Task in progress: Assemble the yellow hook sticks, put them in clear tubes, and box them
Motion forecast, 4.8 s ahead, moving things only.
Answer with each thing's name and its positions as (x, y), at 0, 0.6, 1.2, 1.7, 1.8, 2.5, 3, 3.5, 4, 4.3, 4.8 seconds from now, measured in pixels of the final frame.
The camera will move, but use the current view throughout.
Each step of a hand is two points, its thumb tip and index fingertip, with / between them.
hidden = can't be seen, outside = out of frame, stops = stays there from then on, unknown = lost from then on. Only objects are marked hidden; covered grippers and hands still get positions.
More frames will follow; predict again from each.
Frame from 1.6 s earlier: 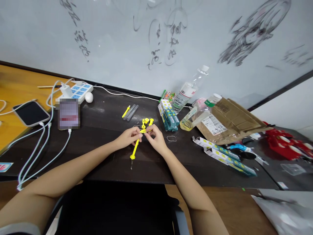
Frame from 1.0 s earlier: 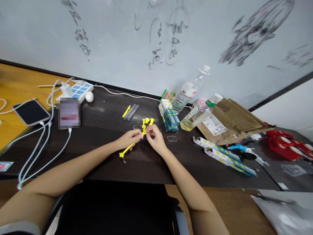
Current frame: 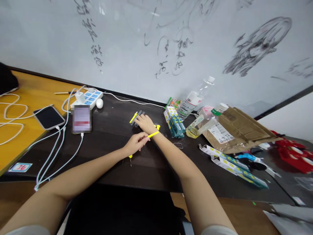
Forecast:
yellow hook stick: (144, 141) (142, 136) (144, 140) (145, 140) (146, 139) (151, 136) (148, 138) (151, 136) (158, 132) stops
clear plastic tube: (139, 119) (172, 125) (167, 127) (159, 131) (159, 130) (160, 132) (164, 128) (165, 129) (162, 130) stops
left hand: (149, 140)/(150, 141) (145, 134)/(144, 138) (147, 138)/(147, 139) (144, 141)/(148, 136) (146, 142)/(149, 136) (146, 137)/(145, 137) (148, 138)/(147, 132) (145, 137)/(146, 137) (148, 141)/(148, 138) (150, 138)/(145, 146) (147, 141)/(147, 145)
right hand: (138, 122)/(135, 122) (178, 122)/(178, 125) (166, 126)/(165, 125) (162, 128)/(160, 127) (163, 128)/(160, 127) (168, 126)/(164, 125) (165, 126)/(161, 127) (167, 126)/(163, 127) (165, 127)/(162, 127) (168, 126)/(165, 126) (164, 127)/(162, 126)

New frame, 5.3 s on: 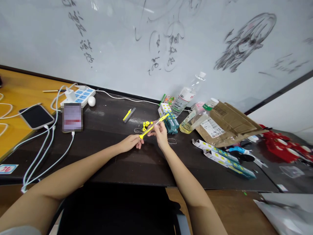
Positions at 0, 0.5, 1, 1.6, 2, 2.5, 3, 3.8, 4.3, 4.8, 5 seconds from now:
left hand: (142, 139)/(142, 144) (144, 139)/(144, 144) (144, 137)/(142, 143) (142, 137)/(139, 142) (146, 138)/(144, 145) (147, 145)/(143, 150) (146, 142)/(143, 149) (145, 143)/(146, 146) (145, 144)/(149, 144) (145, 139)/(141, 148) (147, 140)/(147, 146)
right hand: (154, 125)/(154, 124) (154, 125)/(153, 123) (153, 125)/(151, 123) (154, 125)/(150, 120) (152, 126)/(149, 119) (150, 127)/(149, 121) (150, 127)/(151, 123) (153, 126)/(150, 120) stops

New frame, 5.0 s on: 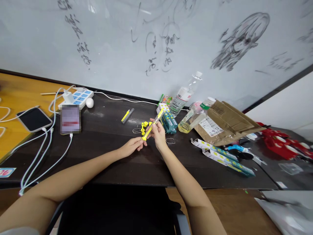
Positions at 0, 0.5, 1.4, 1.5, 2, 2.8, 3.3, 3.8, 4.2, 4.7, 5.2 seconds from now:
yellow hook stick: (153, 125) (153, 125) (154, 124) (152, 126) (148, 129) (131, 114) (132, 117) (137, 125) stops
clear plastic tube: (152, 127) (152, 126) (151, 126) (149, 127) (145, 130) (130, 115) (130, 117) (136, 125) stops
yellow end cap: hidden hidden hidden hidden hidden (143, 130) (141, 125) (155, 127) stops
left hand: (145, 140)/(145, 146) (144, 139)/(143, 145) (141, 135)/(138, 142) (139, 135)/(136, 140) (136, 133)/(133, 138) (117, 117)/(119, 125) (117, 118)/(118, 125) (123, 121)/(122, 128) stops
right hand: (153, 124)/(150, 120) (152, 125)/(151, 120) (149, 127)/(151, 125) (148, 127)/(150, 125) (144, 129)/(147, 129) (141, 129)/(140, 127) (140, 125)/(141, 124) (156, 127)/(156, 125) (154, 128)/(155, 127) stops

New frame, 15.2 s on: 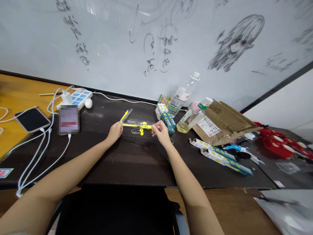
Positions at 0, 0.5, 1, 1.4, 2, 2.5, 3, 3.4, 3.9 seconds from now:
small yellow round nut: (142, 133) (142, 133) (142, 133) (142, 133) (142, 133) (142, 133) (143, 133) (152, 125) (150, 128)
left hand: (122, 121)/(121, 128) (122, 122)/(121, 128) (123, 122)/(121, 129) (123, 121)/(121, 128) (127, 126)/(129, 127) (129, 125)/(126, 129) (124, 122)/(122, 127) stops
right hand: (152, 126)/(155, 127) (150, 127)/(152, 129) (150, 127)/(151, 128) (152, 126)/(153, 126) (153, 125)/(154, 125) (155, 123)/(153, 124) (140, 137)/(141, 134) (153, 125)/(154, 124) (150, 128)/(152, 126)

